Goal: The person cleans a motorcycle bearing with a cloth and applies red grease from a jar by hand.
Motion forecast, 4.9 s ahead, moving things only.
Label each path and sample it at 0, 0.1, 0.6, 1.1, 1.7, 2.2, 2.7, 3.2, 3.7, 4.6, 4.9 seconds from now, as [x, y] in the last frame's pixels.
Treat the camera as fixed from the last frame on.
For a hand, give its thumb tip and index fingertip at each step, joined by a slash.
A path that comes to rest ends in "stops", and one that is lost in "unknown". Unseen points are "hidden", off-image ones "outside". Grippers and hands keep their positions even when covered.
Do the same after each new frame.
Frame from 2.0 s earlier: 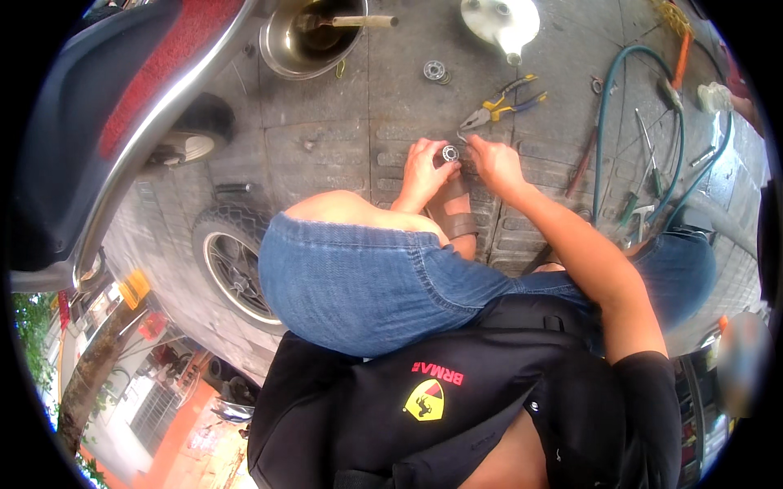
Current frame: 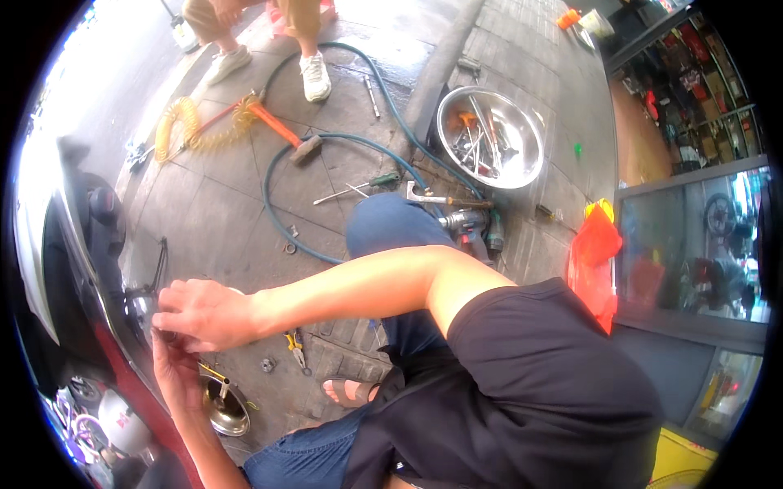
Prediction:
steel ball bearing: hidden hidden hidden [174, 278] [165, 304] [160, 322] [164, 306] [165, 302] [165, 297] [205, 241] [182, 259]
left hand: [153, 326]/[163, 313] [149, 319]/[165, 302] [173, 328]/[173, 309] [171, 294]/[196, 281] [166, 361]/[143, 339] [177, 331]/[154, 318] [175, 314]/[157, 298] [165, 331]/[157, 315] [171, 320]/[169, 301] [211, 253]/[209, 238] [189, 269]/[188, 262]
right hand: [189, 347]/[165, 323] [179, 338]/[165, 321] [162, 316]/[177, 299] [174, 282]/[173, 271] [178, 278]/[193, 268] [156, 318]/[175, 326] [167, 306]/[178, 312] [158, 318]/[170, 332] [173, 312]/[167, 292] [98, 111]/[78, 87] [114, 74]/[98, 59]

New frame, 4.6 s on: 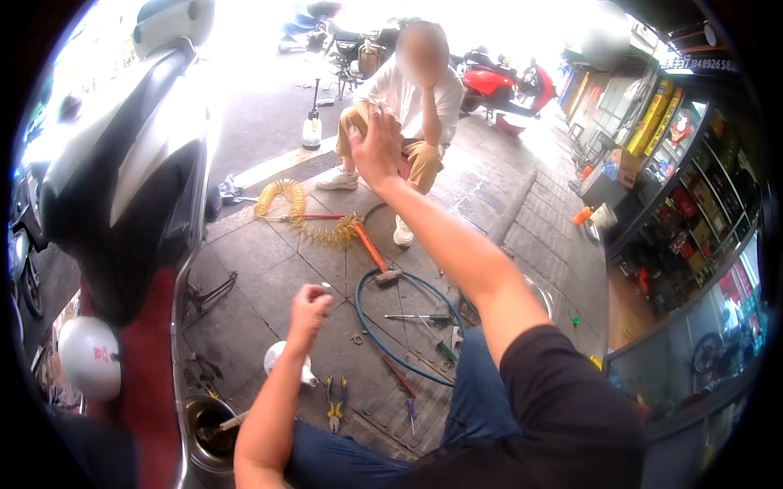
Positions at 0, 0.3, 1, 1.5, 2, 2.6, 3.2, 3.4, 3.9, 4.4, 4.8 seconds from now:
steel ball bearing: [325, 287] [320, 284] hidden hidden [378, 322] [410, 328] [314, 351] [272, 359] [296, 408] [320, 406] [339, 412]
yellow grease jar: [585, 358] [585, 358] [585, 358] [585, 358] [585, 358] [579, 373] [570, 365] [566, 345] [452, 304] [351, 343] [348, 354]
yellow jar lid: [588, 356] [588, 356] [588, 356] [588, 356] [588, 356] [593, 364] [582, 356] [577, 335] [462, 294] [354, 332] [352, 346]
left hand: [329, 297]/[325, 288] [322, 293]/[316, 289] [391, 320]/[390, 311] [367, 329]/[368, 321] [373, 328]/[370, 321] [411, 333]/[405, 325] [313, 347]/[297, 338] [280, 367]/[266, 363] [299, 409]/[288, 409] [308, 403]/[321, 397] [348, 413]/[344, 408]
right hand: [345, 145]/[350, 116] [382, 142]/[384, 123] [335, 196]/[314, 181] [393, 281]/[383, 268] [516, 332]/[514, 332] [569, 377]/[576, 379] [578, 364]/[574, 365] [577, 348]/[574, 349] [475, 290]/[467, 285] [376, 329]/[375, 330] [365, 338]/[373, 321]

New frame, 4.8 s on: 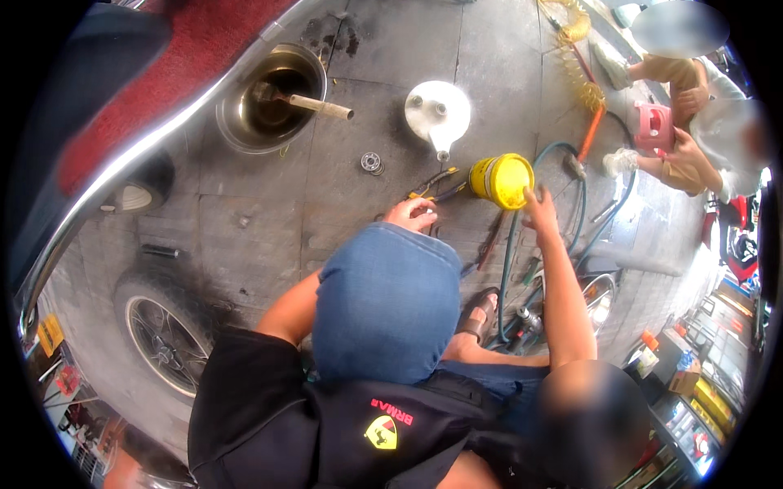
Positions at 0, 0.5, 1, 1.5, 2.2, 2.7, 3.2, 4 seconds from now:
steel ball bearing: [429, 210] [407, 212] [395, 193] stops
yellow grease jar: [494, 178] [501, 179] [496, 207] [463, 239] [411, 198] [417, 198] [482, 206] [493, 180]
yellow jar lid: [513, 181] [522, 174] [525, 209] [487, 245] [490, 198] [489, 226] stops
left hand: [433, 219]/[433, 210] [412, 218]/[407, 204] [391, 195]/[389, 185] [437, 237]/[426, 191] [351, 174]/[400, 171] [380, 183]/[421, 193] [451, 191]/[471, 210] [469, 181]/[458, 177]
right hand: [524, 189]/[540, 185] [500, 174]/[543, 162] [515, 195]/[528, 184] [486, 230]/[482, 218] [514, 186]/[486, 181] [497, 172]/[467, 172] [509, 153]/[499, 154] [492, 177]/[480, 172]

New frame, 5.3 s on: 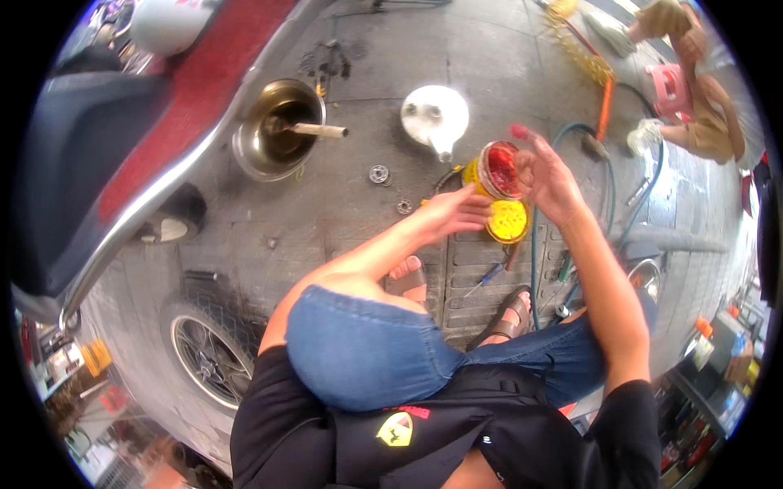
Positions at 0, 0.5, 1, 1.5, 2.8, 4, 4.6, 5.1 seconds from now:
steel ball bearing: [378, 175] [378, 175] [374, 174] [503, 86] [603, 87] [624, 84] [637, 65] [639, 75]
yellow grease jar: [497, 171] [493, 188] stops
left hand: [472, 183]/[488, 203] [470, 211]/[472, 184] [380, 182]/[371, 161] [475, 59]/[489, 69] [588, 88]/[572, 52] [601, 100]/[587, 38] [612, 97]/[597, 18] [610, 106]/[604, 26]
right hand: [534, 145]/[518, 133] [538, 129]/[547, 107] [537, 186]/[526, 170] [639, 167]/[562, 134] [606, 171]/[599, 118] [618, 157]/[605, 87] [664, 176]/[638, 72] [642, 175]/[624, 74]

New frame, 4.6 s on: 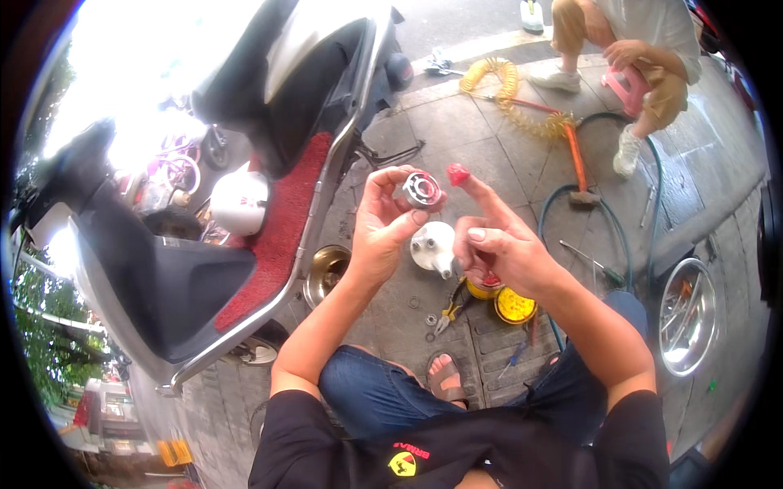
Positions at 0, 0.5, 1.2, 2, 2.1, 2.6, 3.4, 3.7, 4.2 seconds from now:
steel ball bearing: [422, 189] [434, 189] [430, 188] [433, 199] [434, 198] [431, 197] [441, 202] [439, 201] [396, 183]
left hand: [427, 214]/[408, 173] [440, 214]/[414, 174] [430, 208]/[414, 177] [438, 224]/[416, 191] [437, 226]/[415, 191] [438, 220]/[413, 186] [438, 227]/[422, 188] [443, 226]/[428, 191] [391, 188]/[387, 168]
right hand: [473, 233]/[454, 175] [465, 242]/[451, 183] [458, 244]/[456, 181] [475, 236]/[463, 206] [477, 230]/[465, 197] [463, 242]/[451, 189] [459, 243]/[451, 181] [451, 247]/[447, 182] [496, 212]/[471, 181]

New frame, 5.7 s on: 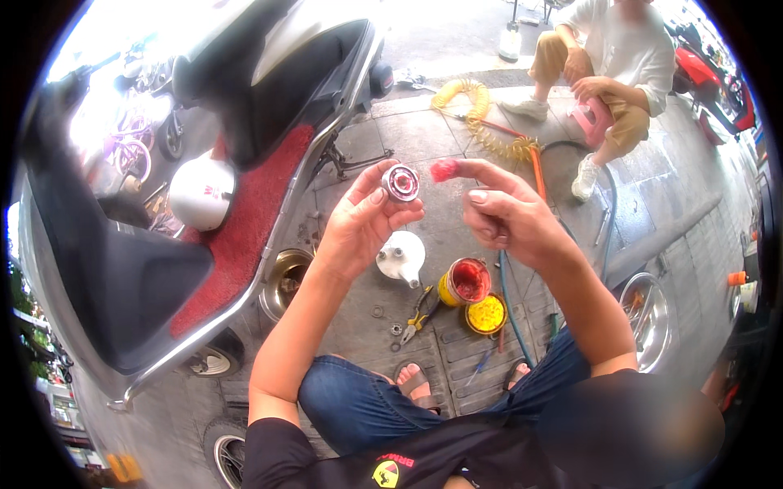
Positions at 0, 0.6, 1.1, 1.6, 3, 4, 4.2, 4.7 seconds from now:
steel ball bearing: [401, 183] [429, 187] [419, 193] [419, 199] [326, 300] [348, 318] [358, 316] [375, 311]
black bearing seal ring: [379, 312] [379, 312] [379, 312] [379, 312] [379, 312] [375, 305] [363, 309] [374, 311]
left hand: [378, 188]/[396, 162] [420, 197]/[418, 160] [405, 196]/[412, 168] [398, 199]/[415, 173] [316, 306]/[325, 295] [338, 325]/[344, 315] [346, 322]/[354, 311] [362, 313]/[373, 303]
right hand: [475, 199]/[443, 174] [467, 202]/[435, 174] [446, 224]/[425, 186] [458, 208]/[431, 177] [402, 318]/[393, 284] [385, 305]/[381, 275] [372, 304]/[372, 273] [382, 305]/[378, 270]

